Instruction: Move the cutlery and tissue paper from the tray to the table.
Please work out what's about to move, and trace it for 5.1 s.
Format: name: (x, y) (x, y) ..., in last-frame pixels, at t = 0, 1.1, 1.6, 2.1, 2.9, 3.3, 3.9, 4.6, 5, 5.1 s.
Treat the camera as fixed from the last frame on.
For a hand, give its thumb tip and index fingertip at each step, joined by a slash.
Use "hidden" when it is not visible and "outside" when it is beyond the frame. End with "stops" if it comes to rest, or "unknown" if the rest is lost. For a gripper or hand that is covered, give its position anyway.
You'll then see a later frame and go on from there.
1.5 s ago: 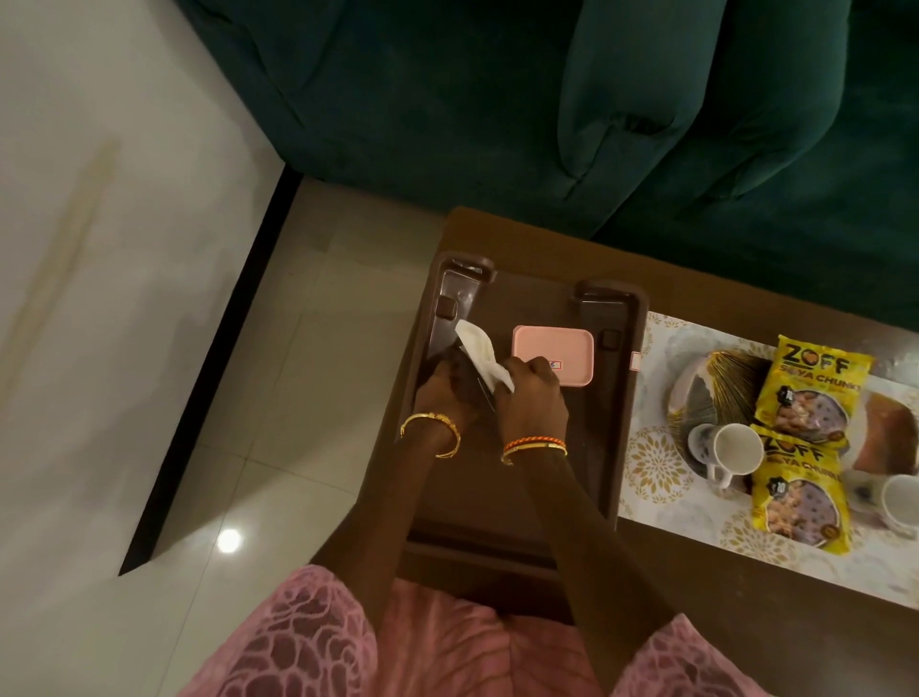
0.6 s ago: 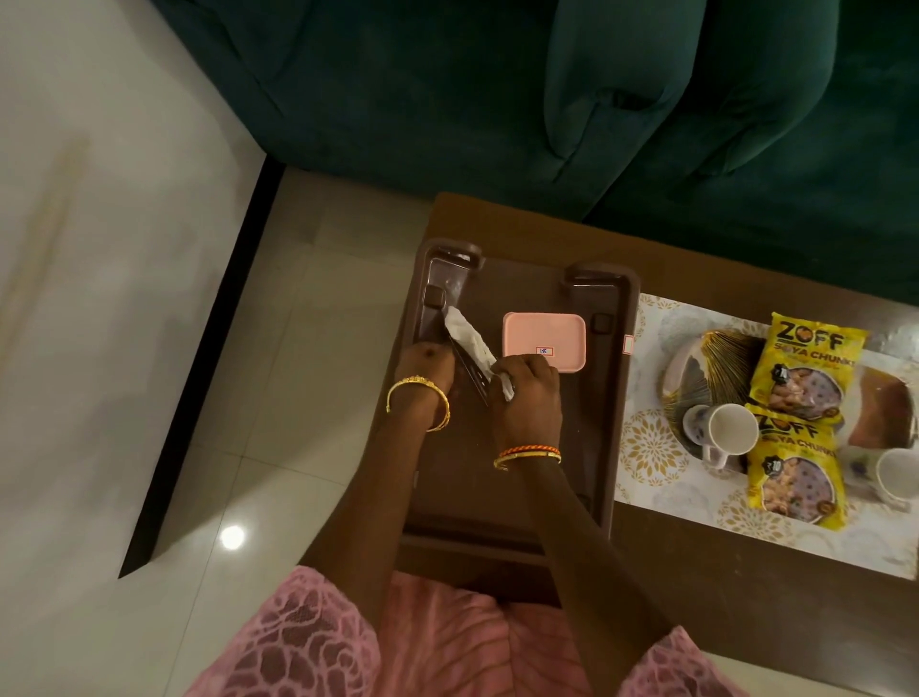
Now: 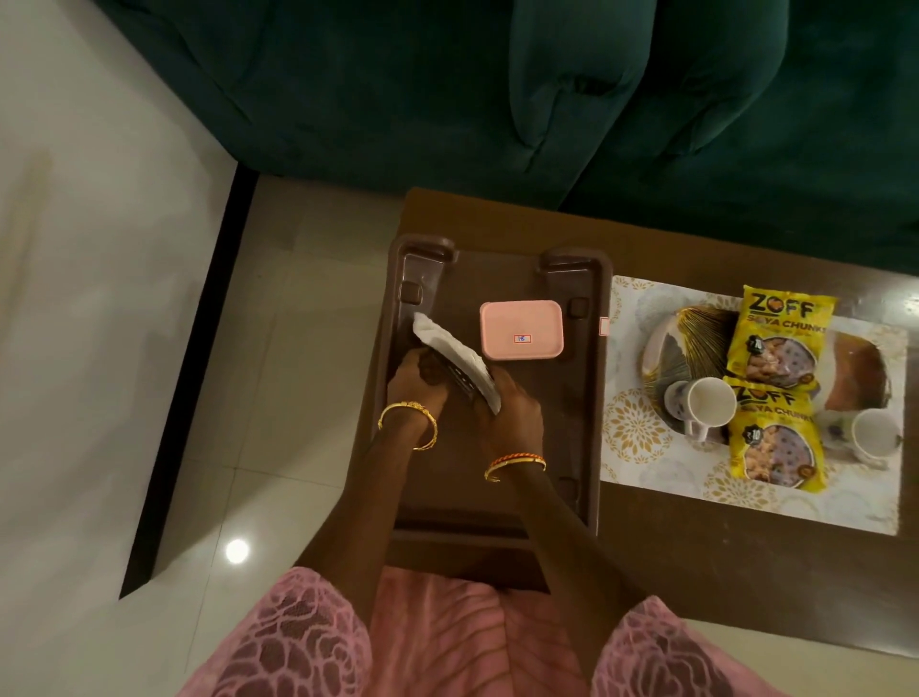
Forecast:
metal holder with white tissues: (457, 365) (835, 425) outside (878, 355) (829, 354) (824, 353) (857, 357) stops
yellow soya chunks packet: (780, 339) (780, 339) (796, 341) (757, 335) (720, 332) (723, 332) (751, 338) (780, 337) stops
yellow soya chunks packet: (774, 437) (774, 437) (774, 437) (774, 437) (774, 437) (774, 437) (774, 437) (757, 432) (733, 433) (742, 435)
left hand: (446, 379)/(433, 353) (816, 448)/(790, 398) (800, 375)/(764, 339) (750, 342)/(731, 332) (689, 336)/(673, 323) (686, 342)/(661, 324) (704, 340)/(677, 321) (700, 403)/(679, 389) (695, 392)/(681, 382) (707, 395)/(695, 385)
right hand: (473, 394)/(486, 368) (878, 448)/(868, 402) outside (914, 376)/(915, 349) (839, 372)/(834, 346) (836, 368)/(828, 339) (861, 382)/(882, 347) (746, 436)/(756, 410) (725, 435)/(729, 409) (741, 429)/(742, 409)

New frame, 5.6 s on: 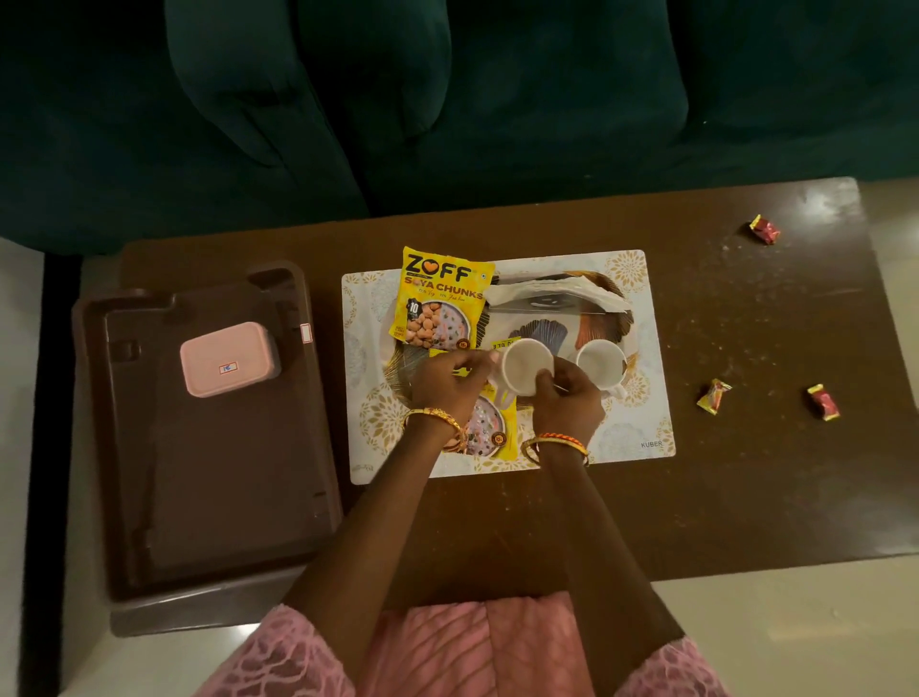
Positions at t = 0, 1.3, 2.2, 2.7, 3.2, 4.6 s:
yellow soya chunks packet: (475, 414) (444, 400) (447, 390) (449, 385) (455, 391) (447, 396)
white mug: (526, 368) (550, 372) stops
left hand: (488, 360)/(474, 353) (415, 387)/(405, 373) (447, 367)/(429, 330) (458, 358)/(436, 330) (463, 358)/(437, 322) (462, 397)/(442, 346)
right hand: (550, 376)/(550, 366) (454, 331)/(484, 310) (460, 418)/(461, 370) (452, 424)/(464, 379) (522, 345)/(531, 301) (546, 320)/(548, 286)

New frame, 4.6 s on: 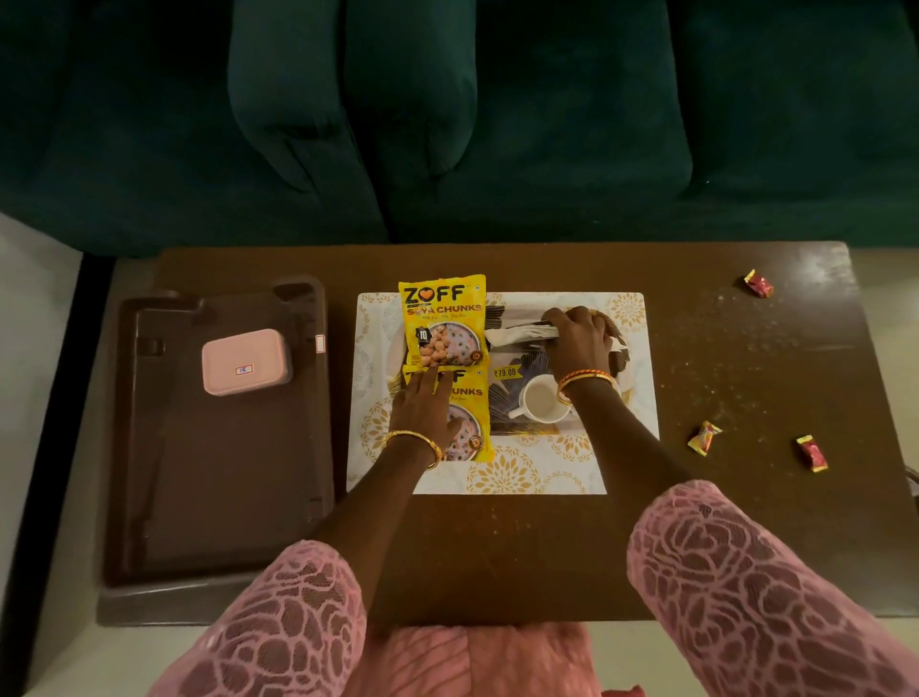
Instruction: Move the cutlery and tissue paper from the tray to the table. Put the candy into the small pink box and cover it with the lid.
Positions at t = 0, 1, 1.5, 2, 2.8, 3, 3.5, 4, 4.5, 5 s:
pink box lid: (244, 362) (244, 362) (244, 362) (243, 362) (605, 494) (675, 509) (718, 493) (719, 500) stops
small translucent plastic box: (250, 364) (250, 364) (250, 364) (244, 365) (606, 496) (677, 511) (720, 494) stops
gold wrapped candy: (704, 437) (704, 437) (704, 437) (704, 437) (704, 437) (704, 437) (704, 437) (704, 437) (704, 437) (723, 432)
left hand: (461, 417)/(446, 367) (320, 438)/(329, 442) (200, 392)/(193, 394) (216, 392)/(222, 394) (572, 495)/(569, 489) (639, 511)/(634, 503) (694, 498)/(673, 490) (686, 480)/(676, 479) (695, 431)/(684, 434) (690, 423)/(685, 418)
right hand: (546, 351)/(549, 319) (436, 421)/(442, 425) (277, 377)/(289, 368) (281, 367)/(285, 356) (666, 512)/(663, 487) (736, 520)/(733, 512) (776, 490)/(771, 489) (825, 500)/(816, 500) (750, 434)/(745, 429) (717, 414)/(715, 409)

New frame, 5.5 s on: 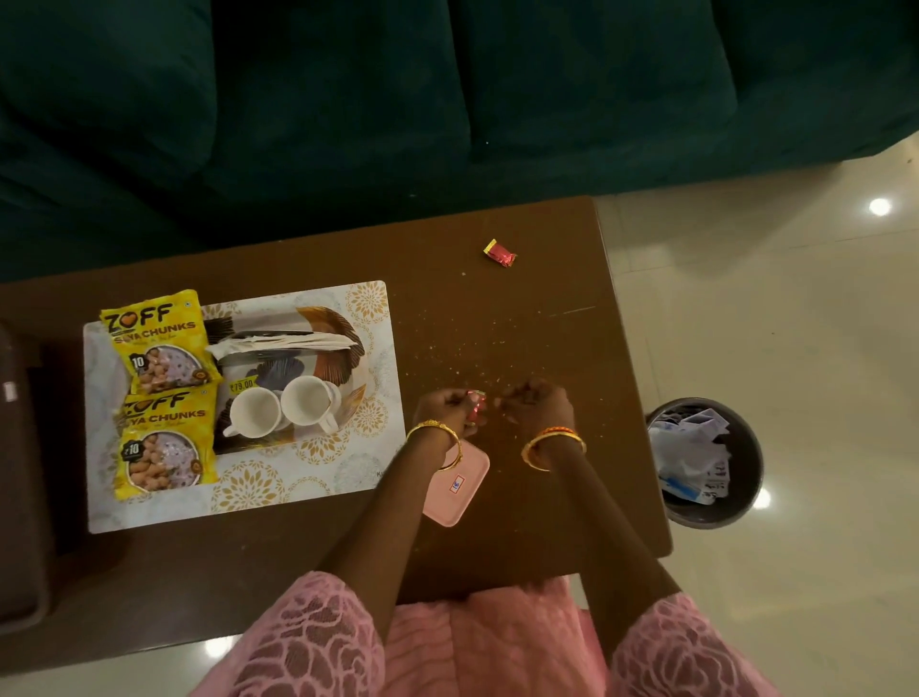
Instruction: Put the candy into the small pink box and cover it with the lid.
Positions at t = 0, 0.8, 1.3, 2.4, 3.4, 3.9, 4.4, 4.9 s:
pink box lid: (454, 483) (454, 483) (454, 483) (454, 478) (445, 520) (447, 504) (449, 500) (509, 455)
small translucent plastic box: (454, 484) (454, 484) (454, 484) (453, 480) (443, 523) (446, 508) (444, 501) (448, 500)
gold wrapped candy: (472, 407) (503, 383) (511, 244) (517, 444) (455, 462) (425, 470) (420, 465) hidden
red wrapped candy: (503, 402) (503, 398) (504, 272) (523, 460) hidden hidden hidden hidden
red wrapped candy: (500, 253) (500, 253) (495, 253) (516, 434) hidden hidden hidden hidden
left hand: (477, 401)/(475, 400) (506, 377)/(498, 378) (476, 282)/(466, 294) (445, 468)/(432, 454) (419, 504)/(422, 491) (446, 561)/(385, 477) (439, 530)/(405, 446) (437, 527)/(423, 468)
right hand: (503, 402)/(506, 397) (517, 384)/(507, 384) (491, 250)/(494, 244) (513, 431)/(510, 431) (440, 470)/(458, 503) (415, 485)/(408, 463) (418, 478)/(412, 461) (524, 463)/(525, 449)

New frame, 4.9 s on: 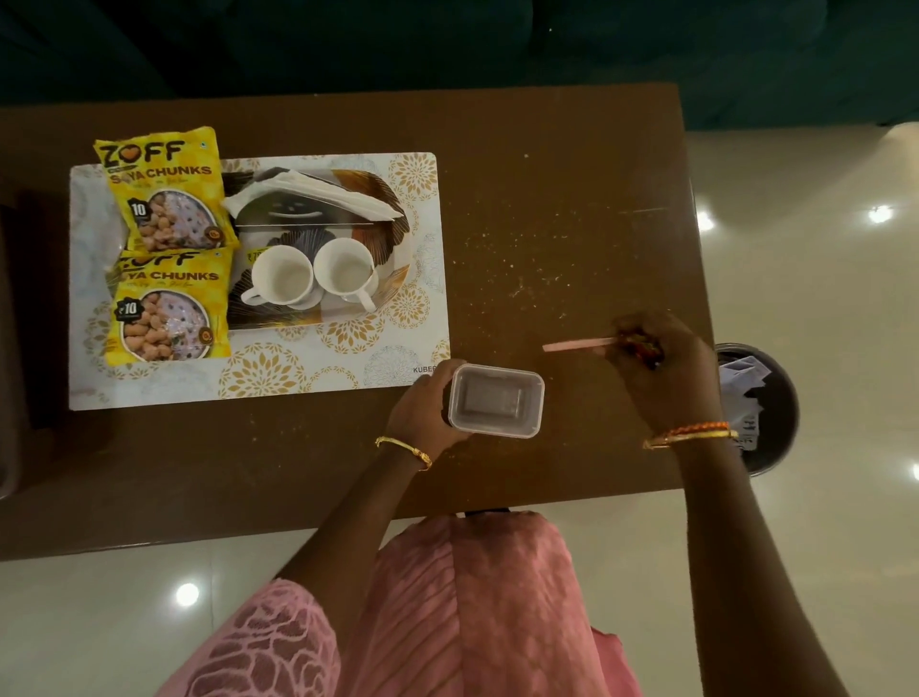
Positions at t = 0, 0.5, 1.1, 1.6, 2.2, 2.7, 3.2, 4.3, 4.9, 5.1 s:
pink box lid: (582, 343) (587, 339) (587, 339) (587, 337) (584, 330) (586, 332) (582, 340) (519, 387) (507, 375) (507, 374)
small translucent plastic box: (495, 401) (498, 403) (499, 396) (502, 398) (505, 386) (506, 385) (511, 387) (501, 376) stops
gold wrapped candy: hidden hidden (479, 400) (511, 399) (511, 399) (511, 399) (511, 399) hidden hidden hidden
red wrapped candy: hidden hidden (482, 398) (520, 394) (520, 394) (520, 394) (520, 394) hidden hidden hidden
red wrapped candy: hidden hidden (488, 399) (503, 374) (503, 374) (503, 374) (503, 374) hidden hidden hidden
left hand: (483, 429)/(468, 364) (481, 424)/(467, 361) (448, 421)/(451, 395) (460, 399)/(456, 401) (462, 373)/(460, 361) (466, 368)/(463, 356) (501, 373)/(471, 333) (484, 373)/(466, 356) (469, 368)/(460, 361) (472, 373)/(464, 366)
right hand: (604, 348)/(606, 332) (570, 391)/(572, 377) (482, 411)/(481, 390) (559, 370)/(571, 351) (563, 383)/(567, 375) (566, 381)/(571, 370) (635, 342)/(626, 343) (547, 363)/(542, 347) (526, 347)/(518, 333) (524, 346)/(516, 331)

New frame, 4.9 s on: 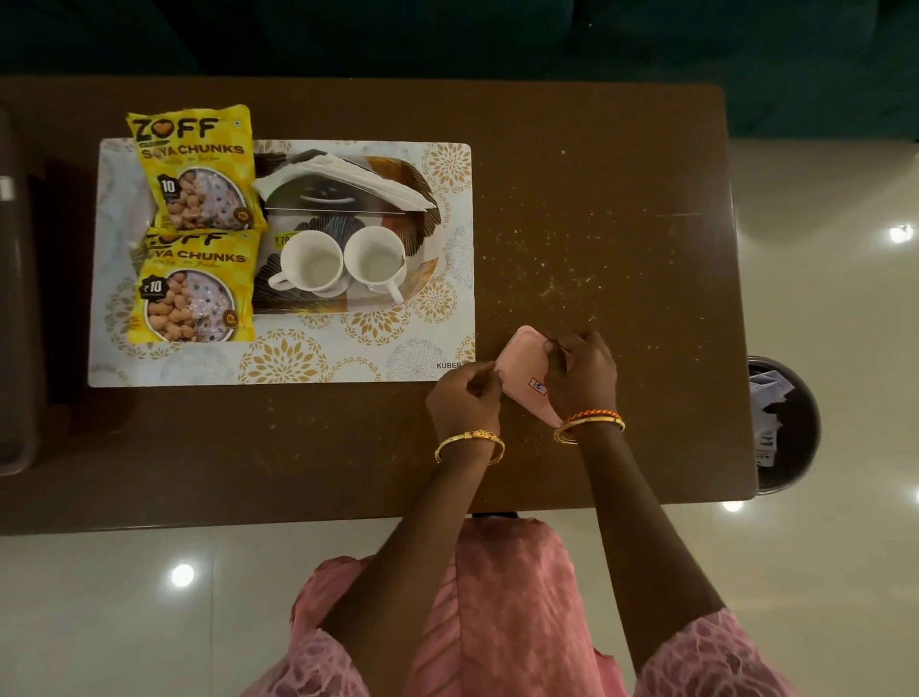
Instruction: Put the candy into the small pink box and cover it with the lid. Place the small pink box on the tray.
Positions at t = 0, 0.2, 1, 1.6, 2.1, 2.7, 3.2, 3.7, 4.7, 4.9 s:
metal holder with white tissues: (340, 184) (340, 184) (340, 184) (340, 184) (340, 184) (340, 184) (340, 184) (340, 184) (350, 182) (350, 202)
pink box lid: (534, 377) (533, 375) (533, 374) (546, 377) (546, 376) (541, 378) (506, 401) (454, 320) (411, 125) (400, 141)
small translucent plastic box: (533, 378) (532, 377) (533, 376) (544, 379) (545, 378) (540, 379) (506, 401) (456, 325) (414, 134) (404, 150)
left hand: (497, 367)/(486, 360) (499, 372)/(489, 365) (499, 377)/(492, 370) (534, 324)/(521, 323) (530, 323)/(521, 327) (506, 364)/(494, 356) (455, 409)/(446, 401) (392, 326)/(381, 324) (320, 193)/(327, 149) (310, 194)/(326, 172)
right hand: (555, 348)/(547, 334) (553, 348)/(544, 332) (549, 351)/(533, 344) (556, 407)/(569, 412) (552, 409)/(568, 414) (546, 409)/(568, 409) (537, 439)/(546, 424) (507, 305)/(510, 295) (433, 125)/(464, 136) (417, 133)/(447, 146)

